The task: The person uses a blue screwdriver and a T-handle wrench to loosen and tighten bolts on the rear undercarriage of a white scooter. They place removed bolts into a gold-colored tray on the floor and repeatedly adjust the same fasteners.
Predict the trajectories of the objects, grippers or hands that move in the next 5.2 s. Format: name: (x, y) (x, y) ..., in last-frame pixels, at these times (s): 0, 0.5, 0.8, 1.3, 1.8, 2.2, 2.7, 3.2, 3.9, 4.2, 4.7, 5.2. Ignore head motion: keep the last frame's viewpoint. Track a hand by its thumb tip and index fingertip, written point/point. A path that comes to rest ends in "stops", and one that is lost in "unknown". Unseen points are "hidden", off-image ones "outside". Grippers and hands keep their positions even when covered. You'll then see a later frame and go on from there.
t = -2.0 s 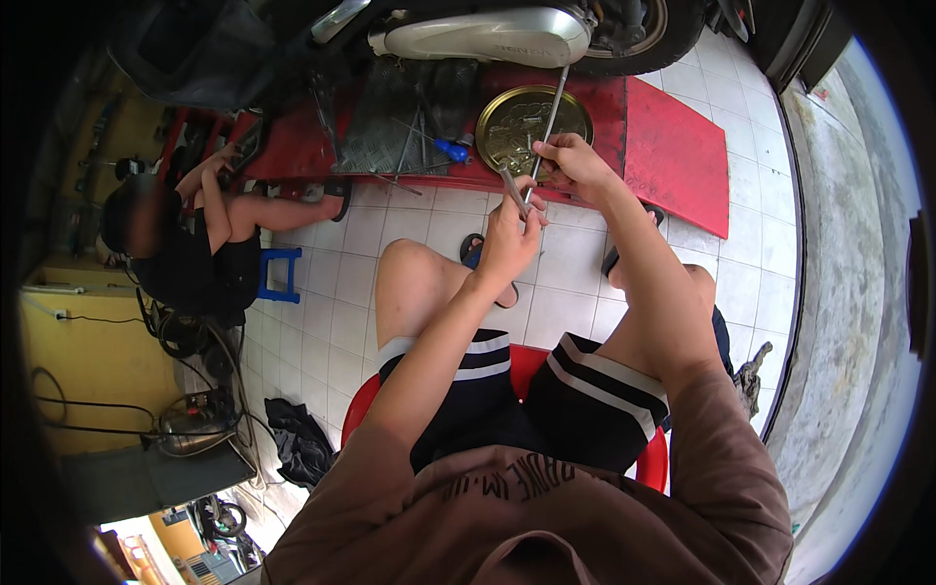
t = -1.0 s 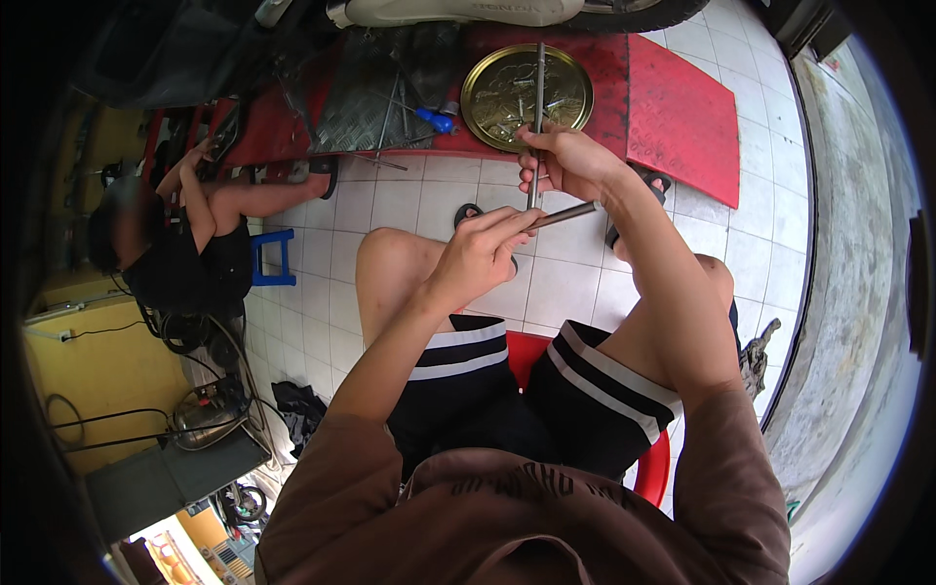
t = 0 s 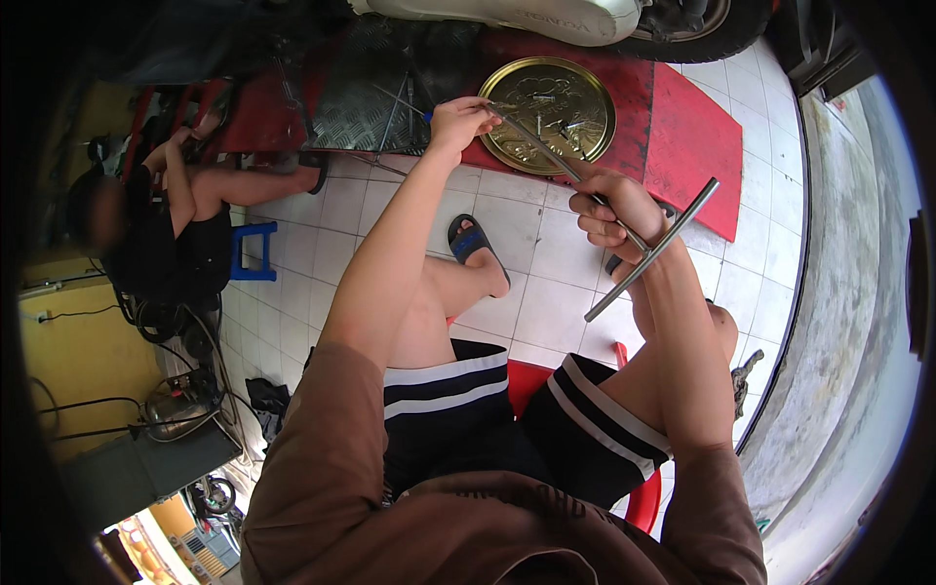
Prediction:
steel T-handle wrench: (579, 180) (578, 170) (581, 174) (549, 210) (625, 146) (620, 144) (624, 137) (628, 132) (610, 145) (608, 138) (610, 124) (601, 113)
small steel bolt: (486, 104) (489, 98) (496, 100) (563, 94) (645, 3) (636, 5) (637, 2) hidden hidden hidden hidden hidden
left hand: (491, 109)/(491, 102) (485, 100)/(493, 95) (493, 101)/(497, 96) (561, 105)/(563, 103) (651, 46)/(641, 15) (644, 46)/(635, 19) (646, 46)/(636, 16) (558, 237)/(559, 261) (614, 325)/(646, 269) (589, 319)/(588, 238) (577, 291)/(562, 212) (546, 287)/(527, 216)
right hand: (583, 188)/(568, 176) (586, 183)/(561, 159) (582, 187)/(559, 165) (538, 234)/(555, 200) (608, 171)/(633, 132) (606, 173)/(631, 133) (606, 167)/(629, 130) (622, 128)/(613, 98) (577, 217)/(570, 221) (576, 188)/(564, 191) (578, 168)/(565, 169) (570, 156)/(562, 162)

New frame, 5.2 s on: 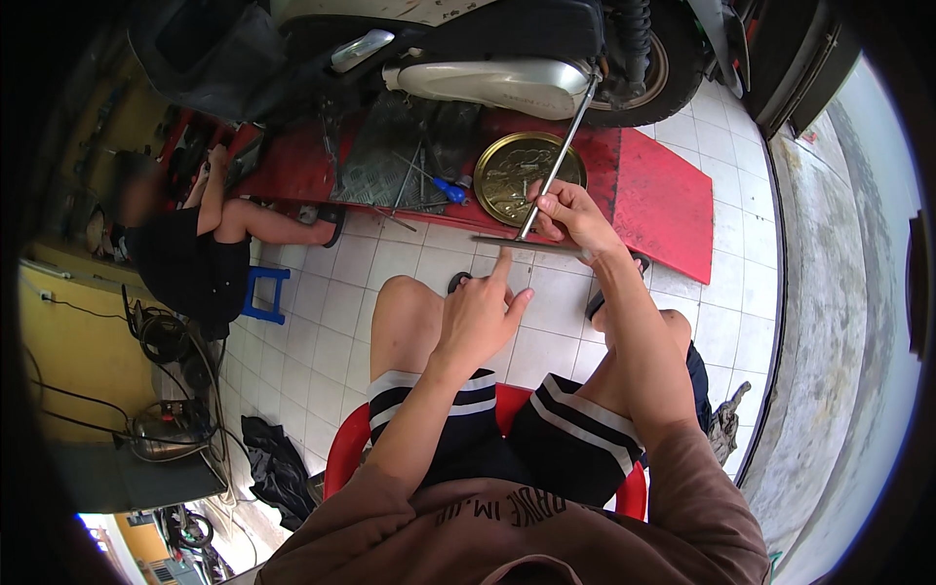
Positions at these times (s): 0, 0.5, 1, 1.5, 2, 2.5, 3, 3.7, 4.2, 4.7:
steel T-handle wrench: (557, 164) (553, 170) (558, 167) (562, 167) (565, 167) (576, 168) (581, 195) (593, 237) (596, 221) (570, 213)
small steel bolt: hidden hidden hidden hidden hidden hidden hidden hidden (520, 200) (508, 165)
left hand: (524, 293)/(509, 240) (549, 306)/(542, 248) (553, 291)/(537, 231) (534, 292)/(512, 238) (553, 285)/(524, 211) (553, 248)/(584, 221) (549, 256)/(595, 244) (615, 290)/(633, 256) (513, 200)/(517, 196) (506, 169)/(509, 165)
right hand: (537, 194)/(533, 201) (541, 189)/(534, 192) (550, 184)/(541, 184) (556, 180)/(545, 180) (564, 173)/(551, 174) (574, 165)/(563, 173) (580, 172)/(574, 186) (572, 213)/(578, 221) (578, 205)/(569, 197) (568, 213)/(549, 196)

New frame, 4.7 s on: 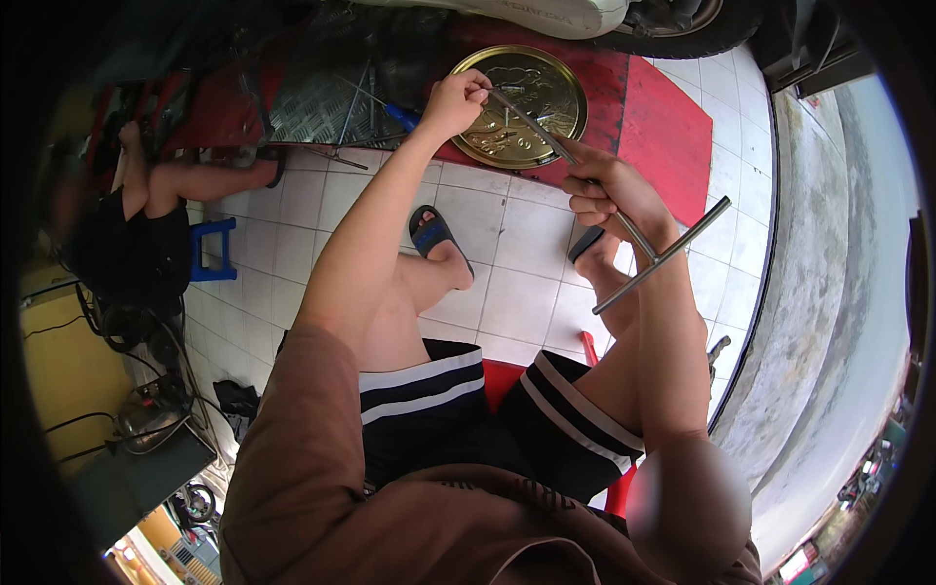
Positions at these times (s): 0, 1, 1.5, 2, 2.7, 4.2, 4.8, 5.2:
steel T-handle wrench: (578, 168) (570, 159) (550, 166) (570, 116) (571, 102) (562, 95) (515, 83) (477, 80)
small steel bolt: (484, 86) (481, 80) (472, 44) outside outside hidden hidden hidden
left hand: (481, 92)/(486, 87) (484, 87)/(492, 80) (493, 63)/(488, 51) outside outside outside (511, 40)/(521, 80) (393, 228)/(416, 219)
right hand: (577, 170)/(548, 140) (570, 169)/(542, 136) (539, 178)/(528, 134) (553, 132)/(559, 74) (493, 69)/(477, 27) (473, 73)/(478, 20) (486, 42)/(474, 10) (467, 35)/(447, 7)

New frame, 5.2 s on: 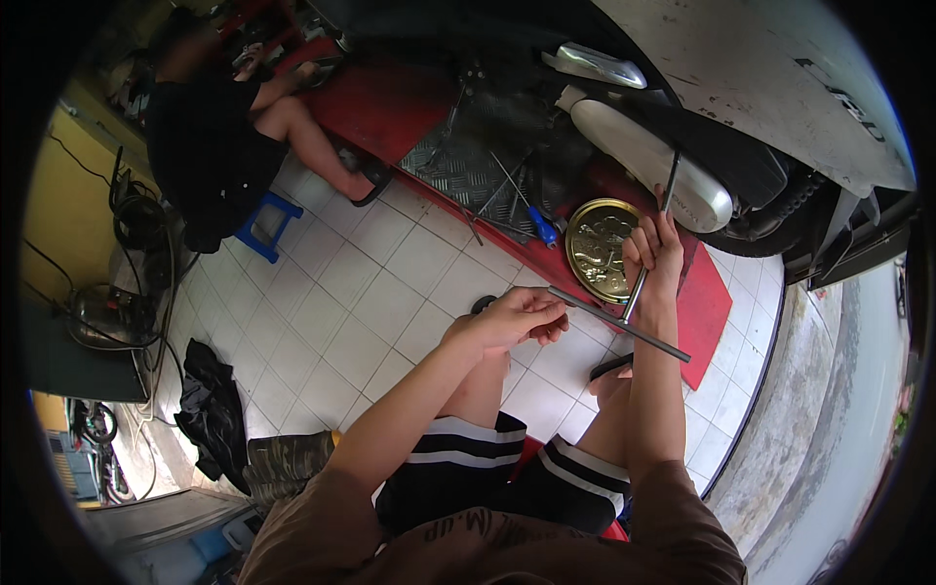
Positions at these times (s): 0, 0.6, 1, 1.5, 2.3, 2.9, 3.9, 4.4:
steel T-handle wrench: (654, 241) (638, 229) (637, 233) (642, 237) (650, 236) (648, 234) (640, 224) (648, 228)
left hand: (561, 307)/(571, 309) (599, 289)/(601, 273) (582, 319)/(548, 261) (604, 360)/(614, 301) (617, 346)/(630, 293) (630, 289)/(638, 273) (608, 283)/(618, 247) (610, 275)/(626, 237)
right hand: (664, 213)/(658, 186) (587, 268)/(579, 265) (611, 261)/(595, 267) (625, 255)/(608, 255) (643, 244)/(623, 236) (639, 242)/(624, 237) (632, 232)/(617, 232) (645, 226)/(630, 226)

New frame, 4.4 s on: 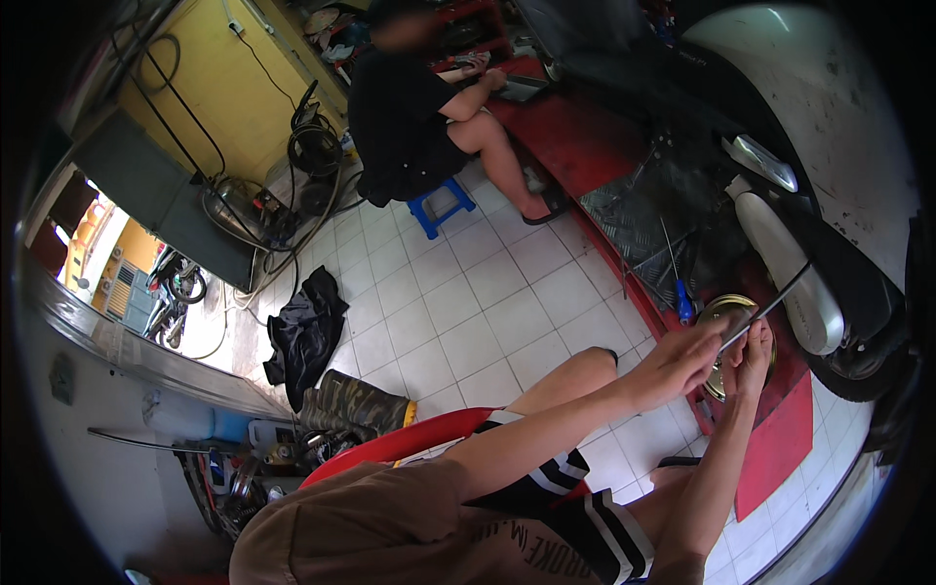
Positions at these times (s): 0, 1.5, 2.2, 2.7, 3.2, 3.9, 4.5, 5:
steel T-handle wrench: (760, 314) (748, 317) (748, 335) (654, 388) (778, 437) (762, 382) (768, 378) (771, 379)
small steel bolt: hidden hidden hidden hidden (724, 340) (734, 288) (736, 272) (739, 274)
left hand: (717, 336)/(740, 313) (722, 360)/(715, 342) (707, 393)/(706, 361) (647, 472)/(667, 459) (726, 345)/(722, 333) (730, 280)/(734, 280) (739, 276)/(742, 274) (743, 279)/(746, 279)
right hand: (759, 317)/(747, 314) (770, 303)/(756, 294) (751, 328)/(734, 334) (654, 402)/(653, 408) (779, 423)/(770, 429) (763, 392)/(757, 412) (767, 382)/(760, 405) (772, 385)/(766, 408)

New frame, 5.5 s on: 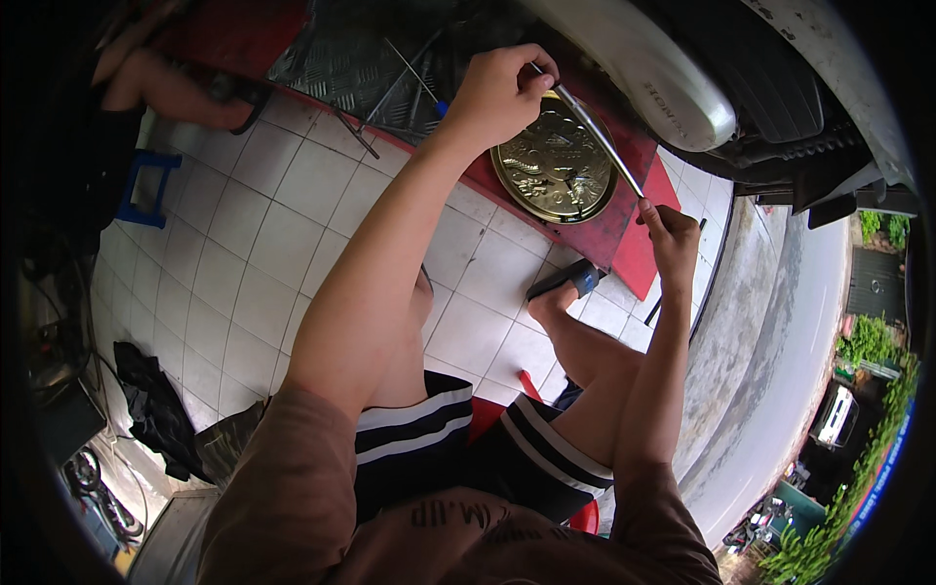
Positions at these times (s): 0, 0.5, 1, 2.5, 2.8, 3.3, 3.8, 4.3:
steel T-handle wrench: (635, 187) (627, 192) (547, 198) (531, 140) (512, 108) (502, 89) (500, 81) (507, 96)
small steel bolt: (538, 69) (540, 58) (541, 23) hidden hidden hidden hidden hidden
left hand: (545, 79)/(550, 76) (555, 75)/(558, 62) (541, 38)/(541, 33) outside outside/(498, 12) (436, 225)/(401, 157) (486, 264)/(449, 183) (515, 320)/(477, 182)
right hand: (640, 202)/(644, 223) (635, 205)/(629, 224) (552, 214)/(533, 242) (478, 172)/(452, 198) (496, 154)/(456, 178) (478, 121)/(443, 129) (474, 125)/(451, 130) (523, 100)/(483, 101)

